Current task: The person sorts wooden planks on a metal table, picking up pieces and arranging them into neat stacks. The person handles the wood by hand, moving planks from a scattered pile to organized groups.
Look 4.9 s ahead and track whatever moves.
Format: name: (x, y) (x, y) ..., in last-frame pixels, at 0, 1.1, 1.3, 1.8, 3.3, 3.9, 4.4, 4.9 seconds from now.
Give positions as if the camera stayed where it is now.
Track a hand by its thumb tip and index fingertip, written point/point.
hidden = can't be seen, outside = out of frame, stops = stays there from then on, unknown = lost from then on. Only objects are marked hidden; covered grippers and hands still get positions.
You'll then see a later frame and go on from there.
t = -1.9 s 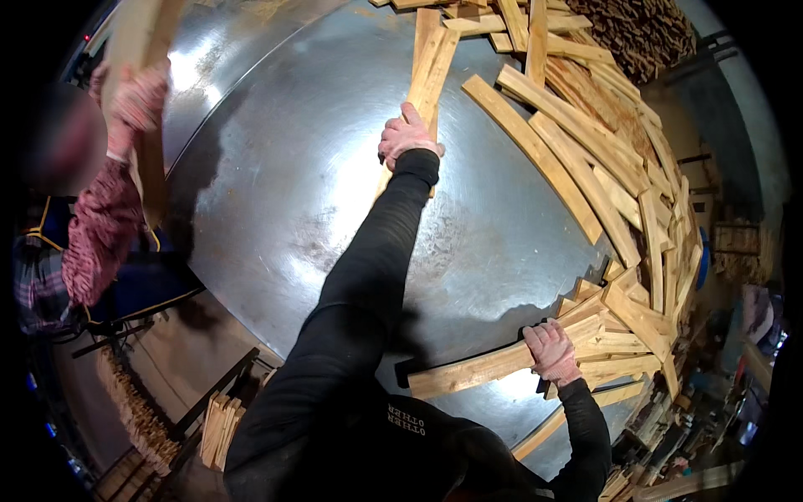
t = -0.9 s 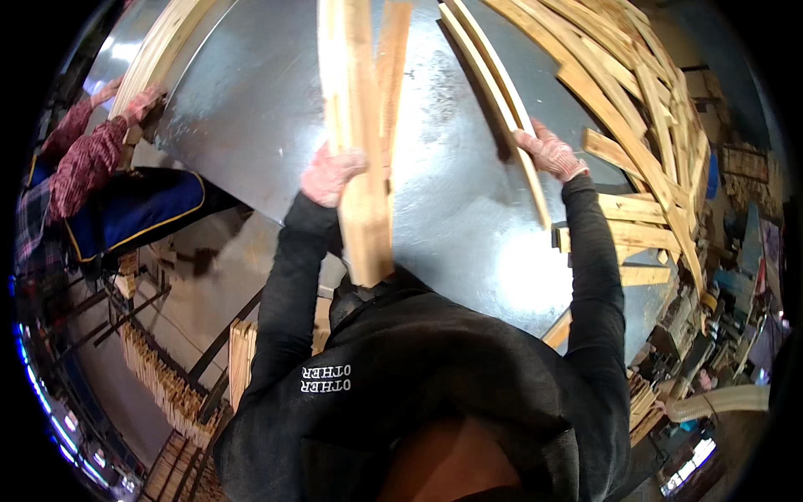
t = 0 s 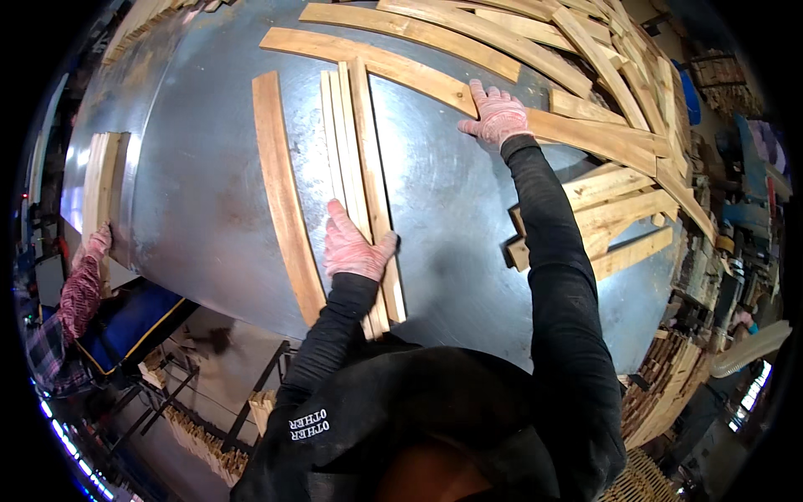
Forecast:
bundle of pale wooden planks: (348, 188) (322, 198) (323, 205) (323, 205) (323, 205) (323, 205) (323, 205) (310, 215)
reddish wooden plank: (284, 195) (284, 195) (287, 195) (244, 237) (169, 178) (193, 158) (205, 189) (205, 189)
pair of pale wooden planks: (374, 188) (346, 207) (352, 214) hidden hidden hidden hidden hidden
tan wooden plank: (383, 63) (468, 232) (474, 221) (351, 181) (397, 192) stops
golden wooden plank: hidden hidden hidden hidden (287, 33) (353, 12) (429, 48) (347, 134)
left hand: (386, 235)/(327, 202) (358, 231)/(302, 196) (322, 231)/(273, 210) (243, 266)/(275, 245) (217, 243)/(185, 244) (220, 236)/(199, 229) (296, 283)/(248, 267) (327, 249)/(284, 243)
right hand: (461, 114)/(482, 74) (443, 258)/(484, 230) (472, 249)/(478, 207) (321, 154)/(310, 133) (333, 46)/(340, 32) (445, 43)/(452, 38) (515, 150)/(523, 130) (362, 233)/(380, 198)

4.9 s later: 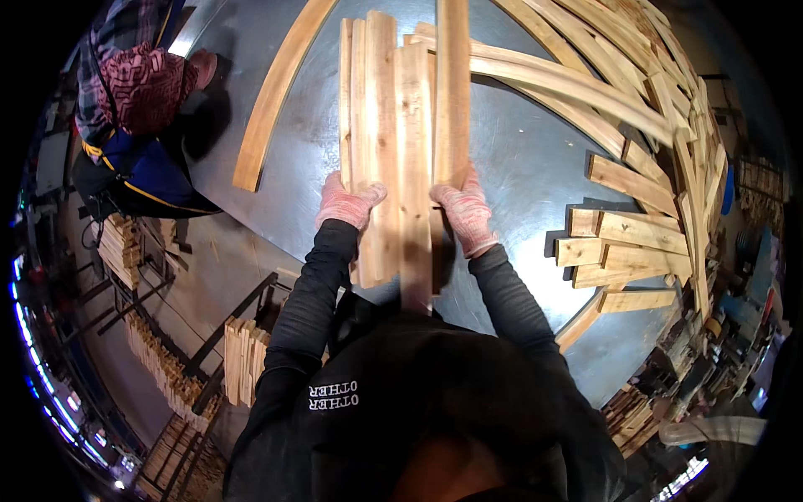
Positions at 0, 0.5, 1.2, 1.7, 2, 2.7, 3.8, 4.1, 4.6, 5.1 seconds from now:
bundle of pale wooden planks: (373, 151) (358, 123) (358, 119) (333, 126) (318, 138) outside outside outside outside hidden
tan wooden plank: (415, 169) (415, 169) (387, 151) (367, 148) (346, 146) (384, 129) hidden hidden hidden hidden
golden wooden plank: (452, 88) (449, 95) (496, 2) (441, 45) (626, 23) (473, 133) (428, 82) (337, 68) (311, 120) (351, 67)
knotty wooden plank: hidden hidden hidden hidden (648, 48) (491, 168) (392, 153) (309, 127) (320, 161) (313, 100)
reddish-brown wooden plank: hidden hidden hidden hidden hidden hidden (503, 32) (426, 108) (438, 139) outside
left hand: (385, 189)/(336, 168) (395, 207)/(339, 147) (384, 216)/(342, 153) (348, 212)/(305, 151) (323, 205)/(288, 152) (469, 174)/(469, 154) (376, 225)/(349, 188) (311, 216)/(273, 184) (323, 190)/(315, 168) (296, 175)/(306, 163)
right hand: (432, 186)/(456, 159) (446, 165)/(400, 176) (539, 92)/(559, 38) (562, 140)/(562, 78) (620, 91)/(628, 58) (515, 137)/(493, 134) (556, 94)/(566, 71) (445, 169)/(463, 150) (431, 220)/(461, 191) (576, 5)/(595, 2)

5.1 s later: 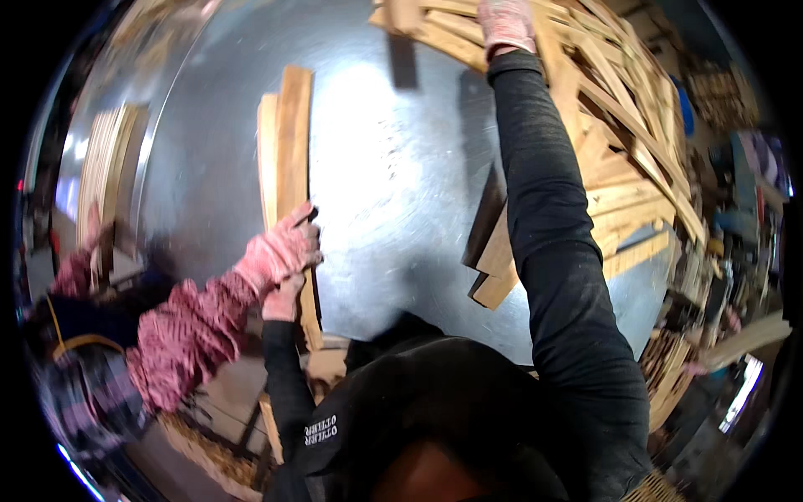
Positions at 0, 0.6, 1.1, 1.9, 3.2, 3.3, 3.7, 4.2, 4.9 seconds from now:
golden wooden plank: (292, 163) (207, 90) hidden hidden hidden hidden hidden hidden hidden
pale wooden plank: hidden (498, 202) (417, 211) (258, 170) (258, 170) (258, 170) (258, 170) (258, 170) hidden
yellow wooden plank: hidden hidden (528, 198) (415, 93) (428, 119) (395, 139) (268, 168) (267, 145) (267, 145)
small bunch of wooden planks: hidden hidden hidden hidden (575, 184) (556, 192) (507, 211) (481, 214) (436, 195)
streaked wooden plank: hidden hidden hidden hidden hidden hidden hidden (428, 193) (447, 185)
left hand: (281, 261)/(286, 246) (440, 246)/(466, 243) (375, 217)/(421, 228) (367, 193)/(331, 169) (423, 176)/(445, 157) (392, 203)/(411, 180) (260, 247)/(235, 243) (432, 231)/(428, 222) (448, 232)/(447, 226)
right hand: (471, 8)/outside (496, 170)/(511, 161) (517, 265)/(540, 219) (468, 168)/(481, 111) (558, 201)/(564, 184) (543, 207)/(541, 197) (498, 219)/(499, 209) (470, 213)/(476, 196) (458, 304)/(488, 265)

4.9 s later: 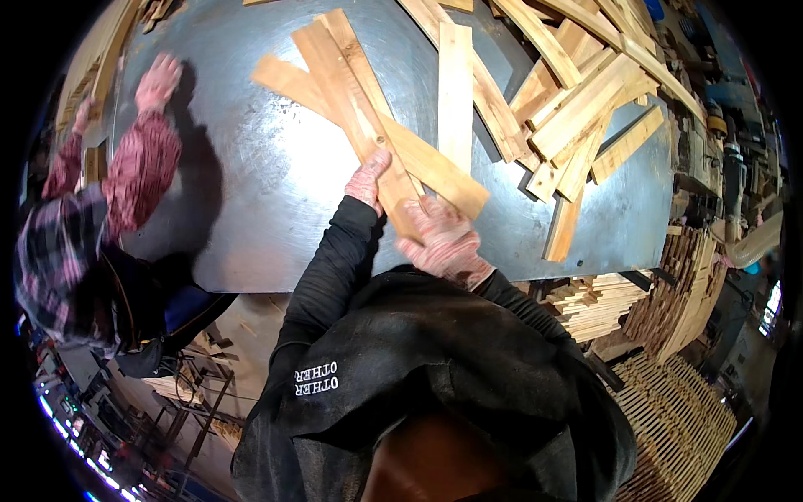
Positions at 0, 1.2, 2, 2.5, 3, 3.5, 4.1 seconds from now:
small bunch of wooden planks: (358, 119) (263, 177) (264, 233) stops
streaked wooden plank: (373, 107) (272, 175) (274, 233) hidden hidden hidden hidden
pair of light wooden planks: hidden (412, 63) (420, 179) (377, 165) (179, 96) (189, 129) (189, 129)
light yellow wooden plank: hidden hidden (525, 91) (525, 91) (503, 63) (441, 63) (459, 82)
yellow grained wooden plank: hidden hidden hidden hidden hidden (506, 13) (518, 64)
left hand: (383, 152)/(388, 149) (274, 252)/(236, 235) (392, 130)/(394, 129) (374, 140)/(357, 124) (185, 140)/(167, 126) (400, 98)/(414, 107) (425, 159)/(422, 145)
right hand: (407, 225)/(430, 175) (431, 102)/(441, 48) (464, 174)/(442, 172) (434, 137)/(459, 104) (462, 138)/(505, 105) (446, 149)/(441, 129) (553, 150)/(569, 116)

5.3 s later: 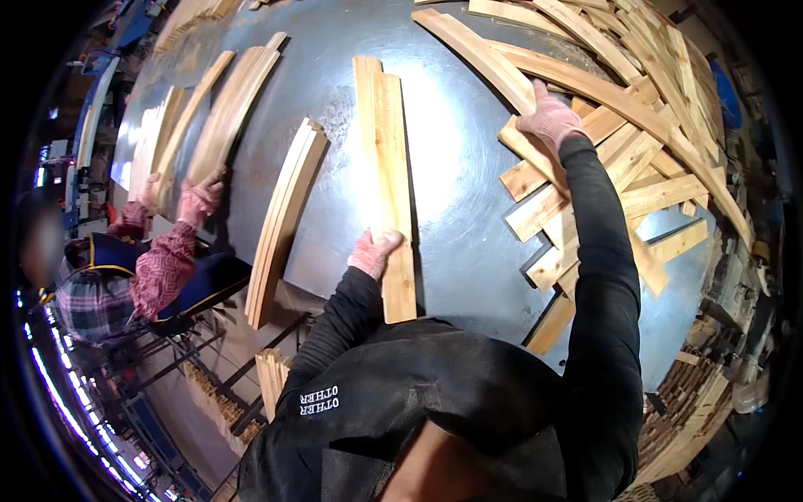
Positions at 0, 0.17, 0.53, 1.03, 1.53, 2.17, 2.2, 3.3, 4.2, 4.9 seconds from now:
light yellow wooden plank: (374, 163) (369, 166) (396, 169) (283, 124) (261, 98) (248, 132) (248, 132) hidden hidden hidden
yellow grained wooden plank: (395, 195) (395, 196) (409, 195) (409, 195) (409, 195) (392, 183) (390, 187) (389, 211) (316, 196) (282, 199)
bunch of pale wooden planks: (483, 60) (513, 112) (449, 165) (294, 112) (270, 96) (255, 131) (255, 131) hidden hidden hidden
bunch of tan wooden planks: hidden hidden hidden (487, 36) (434, 42) (456, 119) (461, 131) (401, 200) (399, 195) (369, 152)
left hand: (393, 231)/(393, 224) (379, 220)/(393, 221) (399, 195)/(408, 177) (288, 188)/(283, 161) (250, 167)/(229, 144) (394, 217)/(376, 181) (389, 214)/(379, 180) (391, 203)/(390, 193) (317, 227)/(300, 210) (333, 220)/(339, 190)
right hand: (517, 122)/(534, 86) (539, 139)/(524, 142) (429, 168)/(443, 161) (500, 96)/(532, 67) (503, 78)/(499, 37) (461, 159)/(483, 131) (461, 161)/(471, 145) (388, 218)/(397, 202) (411, 198)/(388, 200) (355, 169)/(360, 165)

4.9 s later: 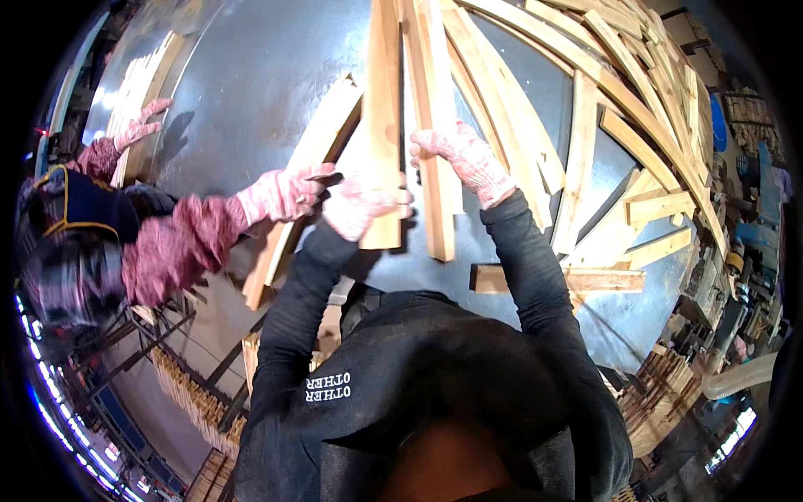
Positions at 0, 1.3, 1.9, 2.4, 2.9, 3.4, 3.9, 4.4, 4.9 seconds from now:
bunch of tan wooden planks: (433, 125) (366, 100) (356, 116) (356, 116) (356, 116) (356, 116) (356, 116) (356, 116) hidden
orange-tan wooden plank: (383, 119) (278, 35) (278, 35) hidden hidden hidden hidden hidden hidden
cream wooden plank: hidden outside (325, 23) (278, 36) (278, 36) hidden hidden hidden hidden
brown wooden plank: hidden hidden (529, 85) (537, 34) hidden hidden hidden hidden hidden
pale wooden plank: hidden (470, 112) (470, 112) (470, 112) (487, 133) (423, 99) (316, 55) (283, 52) (283, 52)
tan wooden plank: hidden hidden hidden hidden (506, 160) (530, 129) (545, 36) (492, 51) (519, 138)
group of three knotty planks: hidden hidden hidden hidden hidden (481, 107) (481, 107) (481, 107) (438, 141)
left hand: (390, 194)/(392, 161) (363, 164)/(339, 145) (345, 73)/(348, 76) (357, 124)/(340, 103) (471, 156)/(449, 129) (410, 163)/(405, 142) (311, 124)/(309, 113) (334, 109)/(300, 91) (417, 116)/(375, 95)
right hand: (421, 141)/(418, 137) (468, 5)/(482, 6) (414, 75)/(430, 50) (534, 85)/(568, 62) (489, 206)/(516, 167) (514, 140)/(525, 130) (584, 103)/(594, 64) (509, 98)/(533, 70) (517, 144)/(514, 113)

